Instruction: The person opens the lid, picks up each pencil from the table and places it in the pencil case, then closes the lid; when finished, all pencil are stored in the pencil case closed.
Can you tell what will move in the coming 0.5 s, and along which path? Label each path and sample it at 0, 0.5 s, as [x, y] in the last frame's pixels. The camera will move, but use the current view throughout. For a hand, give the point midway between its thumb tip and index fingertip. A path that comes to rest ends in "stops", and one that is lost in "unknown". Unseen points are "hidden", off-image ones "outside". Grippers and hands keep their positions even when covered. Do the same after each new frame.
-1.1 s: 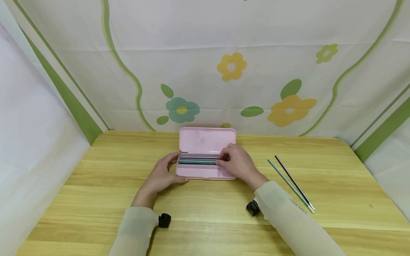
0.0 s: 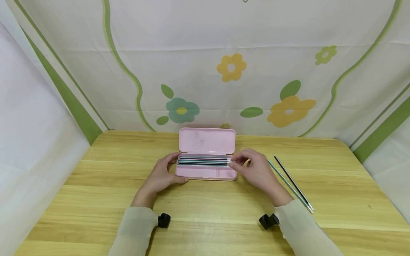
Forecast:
right hand: [230, 164] [245, 174]

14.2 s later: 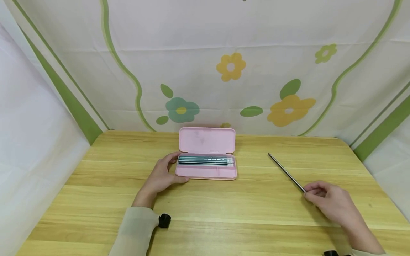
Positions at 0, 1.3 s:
dark blue pencil: [292, 178] [275, 169]
right hand: [306, 193] [296, 177]

